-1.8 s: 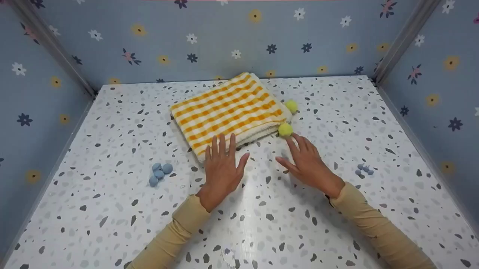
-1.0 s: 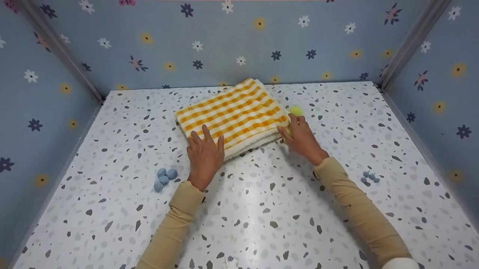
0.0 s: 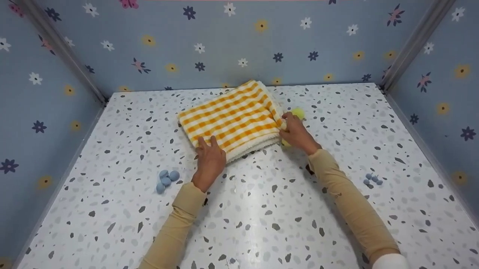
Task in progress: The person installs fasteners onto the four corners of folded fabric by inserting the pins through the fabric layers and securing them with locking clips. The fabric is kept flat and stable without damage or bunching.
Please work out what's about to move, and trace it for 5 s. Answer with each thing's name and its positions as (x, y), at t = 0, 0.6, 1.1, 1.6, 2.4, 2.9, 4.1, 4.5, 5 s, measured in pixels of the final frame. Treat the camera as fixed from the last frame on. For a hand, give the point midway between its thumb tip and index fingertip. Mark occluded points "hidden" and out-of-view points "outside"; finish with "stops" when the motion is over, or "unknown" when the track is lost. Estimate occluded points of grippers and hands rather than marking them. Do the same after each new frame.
yellow checkered fleece fabric with pom-poms: (234, 121) (239, 126) (244, 134) (251, 141) (258, 153) (259, 159) stops
left hand: (212, 139) (214, 145) (218, 152) (222, 158) (224, 167) (224, 174) (265, 166) (294, 178) (303, 184)
right hand: (276, 121) (281, 130) (288, 141) (294, 152) (302, 170) (305, 179) (317, 174) (336, 165) (357, 171)

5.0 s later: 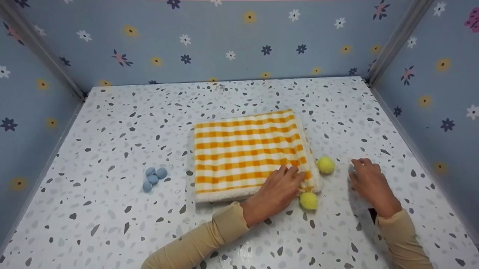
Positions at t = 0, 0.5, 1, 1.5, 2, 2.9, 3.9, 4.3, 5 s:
small blue-headed fastener pin: hidden hidden hidden hidden hidden (341, 169) (339, 162) (334, 162) (312, 160)
left hand: (294, 177) (290, 175) (289, 175) (291, 176) (290, 165) (291, 168) (290, 171) (291, 172) (282, 153)
right hand: (345, 164) (346, 170) (345, 166) (347, 162) (339, 161) (335, 170) (332, 163) (327, 160) (303, 160)

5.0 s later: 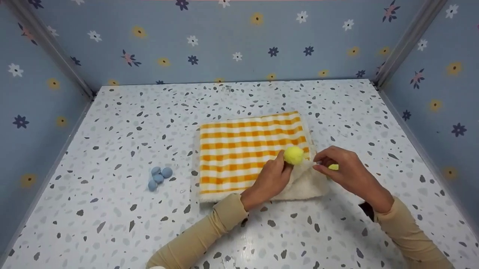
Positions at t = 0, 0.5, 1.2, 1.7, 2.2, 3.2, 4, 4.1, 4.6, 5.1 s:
small blue-headed fastener pin: (317, 163) (301, 167) hidden hidden hidden hidden hidden hidden hidden hidden
left hand: (288, 156) (283, 154) (286, 156) (289, 154) (289, 156) (284, 158) (252, 156) (247, 156) (225, 153) (202, 151)
right hand: (308, 163) (295, 167) (292, 165) (293, 162) (293, 161) (296, 160) (296, 162) stops

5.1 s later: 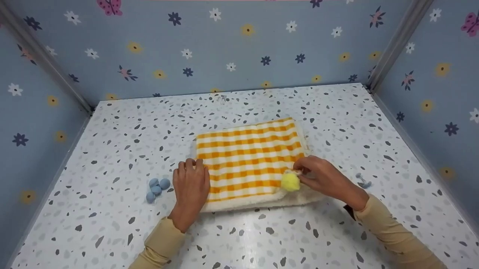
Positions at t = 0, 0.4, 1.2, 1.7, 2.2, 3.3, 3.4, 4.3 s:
round blue locking clip: (165, 184) hidden hidden hidden hidden hidden (222, 154) (248, 156)
left hand: (198, 161) (182, 163) (179, 175) (175, 173) (182, 176) (215, 152) (219, 151) (247, 153)

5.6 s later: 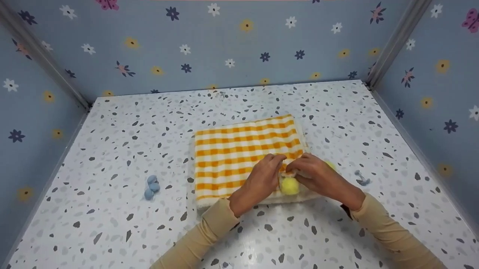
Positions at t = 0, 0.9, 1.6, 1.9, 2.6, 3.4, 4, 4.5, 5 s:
small blue-headed fastener pin: hidden hidden hidden hidden (287, 162) (269, 141) (255, 130) hidden hidden
left hand: (279, 159) (279, 160) (279, 164) (284, 165) (274, 167) (265, 152) (254, 137) (241, 137) (232, 146)
right hand: (285, 171) (284, 172) (284, 171) (285, 171) (291, 165) (277, 146) (263, 131) (247, 128) (236, 129)

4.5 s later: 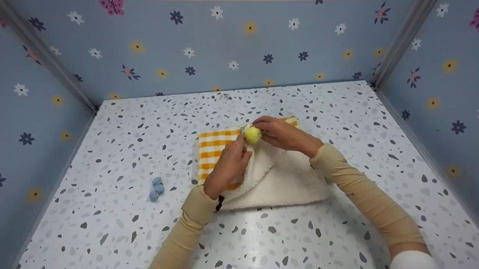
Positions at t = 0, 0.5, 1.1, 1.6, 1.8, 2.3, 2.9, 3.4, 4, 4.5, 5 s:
left hand: (244, 139) (236, 148) (232, 157) (232, 156) (230, 156) (239, 149) (260, 151) (279, 164) (295, 186) (289, 188) (288, 186)
right hand: (251, 130) (239, 131) (236, 129) (228, 126) (227, 128) (236, 130) (254, 135) (268, 140) (292, 148) (308, 155) (319, 162)

